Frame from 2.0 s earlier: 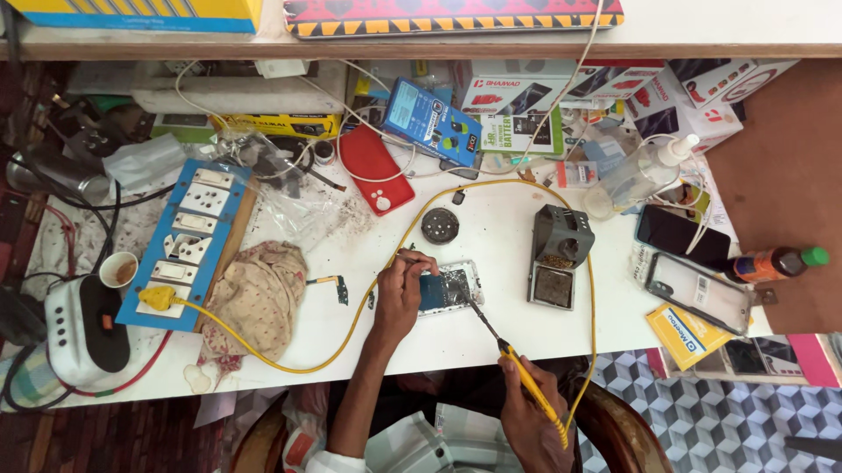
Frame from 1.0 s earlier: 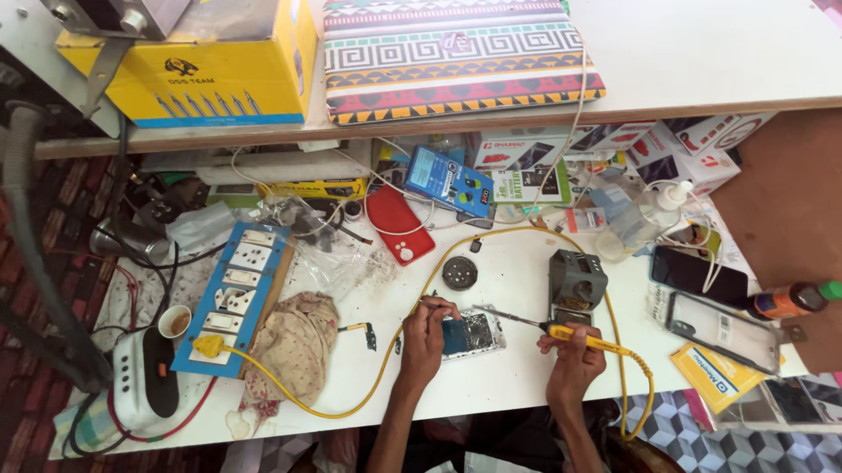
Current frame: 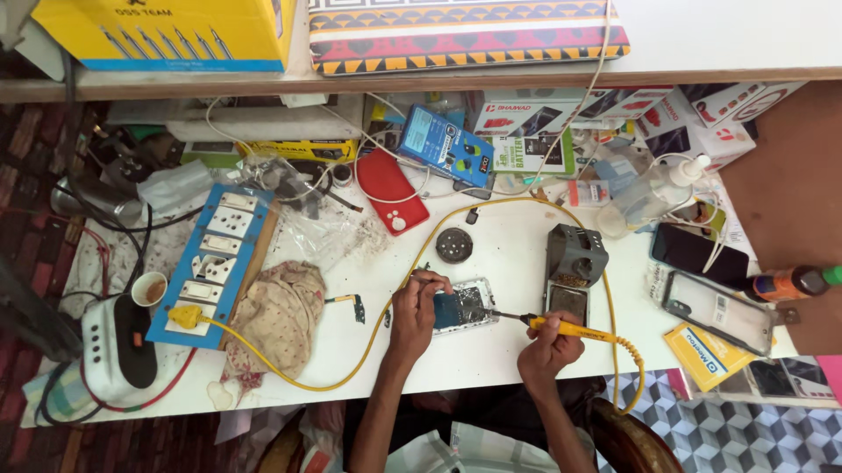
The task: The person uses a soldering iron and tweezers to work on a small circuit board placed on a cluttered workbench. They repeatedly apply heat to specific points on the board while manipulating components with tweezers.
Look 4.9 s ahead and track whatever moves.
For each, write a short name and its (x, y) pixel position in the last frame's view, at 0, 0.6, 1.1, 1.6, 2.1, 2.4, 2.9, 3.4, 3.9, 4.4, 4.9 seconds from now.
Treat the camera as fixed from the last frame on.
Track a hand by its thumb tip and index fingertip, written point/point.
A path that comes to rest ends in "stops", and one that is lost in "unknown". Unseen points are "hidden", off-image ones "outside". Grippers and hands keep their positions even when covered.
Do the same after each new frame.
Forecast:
yellow soldering iron: (555, 326) (567, 317) (563, 310) (560, 306) (561, 307) (568, 311) (559, 308) (560, 311) (556, 319) (552, 319) (557, 327)
right hand: (555, 317)/(546, 317) (571, 307)/(559, 306) (566, 298)/(554, 300) (562, 294)/(547, 305) (564, 297)/(549, 301) (574, 300)/(559, 303) (565, 296)/(549, 302) (563, 301)/(547, 304) (558, 307)/(546, 309) (553, 309)/(543, 308) (558, 316)/(548, 316)

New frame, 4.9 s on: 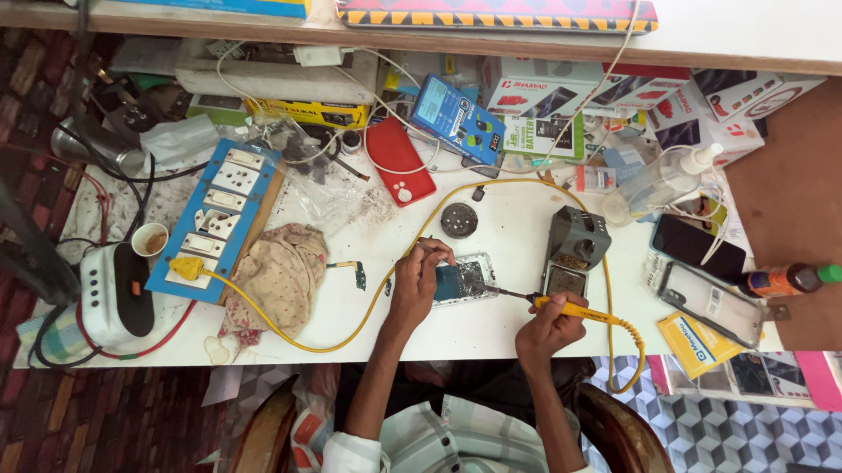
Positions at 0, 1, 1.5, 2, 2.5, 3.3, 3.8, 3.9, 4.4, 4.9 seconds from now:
right hand: (560, 295)/(550, 295) (574, 287)/(565, 289) (578, 289)/(567, 290) (572, 290)/(558, 293) (569, 287)/(555, 285) (569, 288)/(557, 285) (575, 292)/(563, 290) stops

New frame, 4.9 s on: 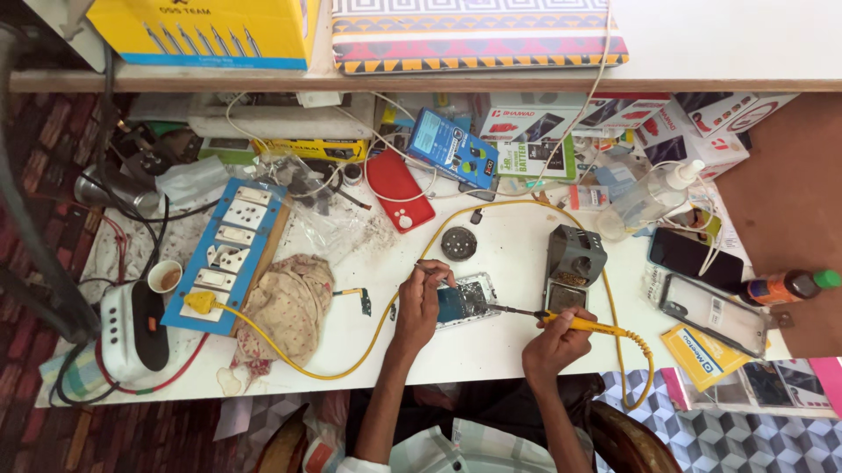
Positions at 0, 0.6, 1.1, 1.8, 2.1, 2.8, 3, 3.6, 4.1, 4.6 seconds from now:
yellow soldering iron: (566, 321) (587, 317) (586, 313) (573, 312) (571, 311) stops
metal tweezers: (437, 273) (429, 279) (440, 289) stops
left hand: (437, 272)/(445, 270) (421, 268)/(431, 266) (436, 282)/(445, 280) (445, 285)/(453, 287) (448, 286)/(455, 290) stops
right hand: (570, 311)/(563, 309) (602, 311)/(582, 310) (598, 302)/(579, 301) (579, 301)/(563, 307) stops

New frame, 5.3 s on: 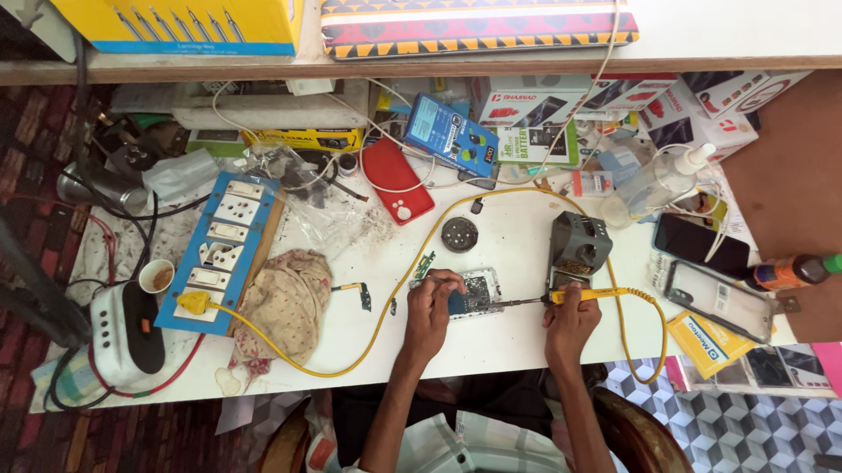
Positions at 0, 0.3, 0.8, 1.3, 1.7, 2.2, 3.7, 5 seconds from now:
yellow soldering iron: (570, 296) (576, 297) (573, 297) (579, 298) (575, 299) (575, 298) (575, 298) (587, 299)
metal tweezers: (445, 281) (447, 281) (448, 283) (449, 282) (449, 284) (450, 283) (450, 284) (411, 273)
left hand: (452, 280)/(459, 286) (452, 281)/(459, 289) (453, 281)/(457, 288) (454, 280)/(463, 284) (455, 280)/(464, 283) (456, 280)/(464, 284) (449, 281)/(463, 281) (406, 268)/(414, 266)
right hand: (577, 283)/(558, 295) (583, 284)/(565, 294) (579, 284)/(562, 296) (586, 284)/(569, 294) (582, 284)/(565, 294) (582, 285)/(565, 296) (580, 286)/(562, 296) (600, 287)/(583, 289)

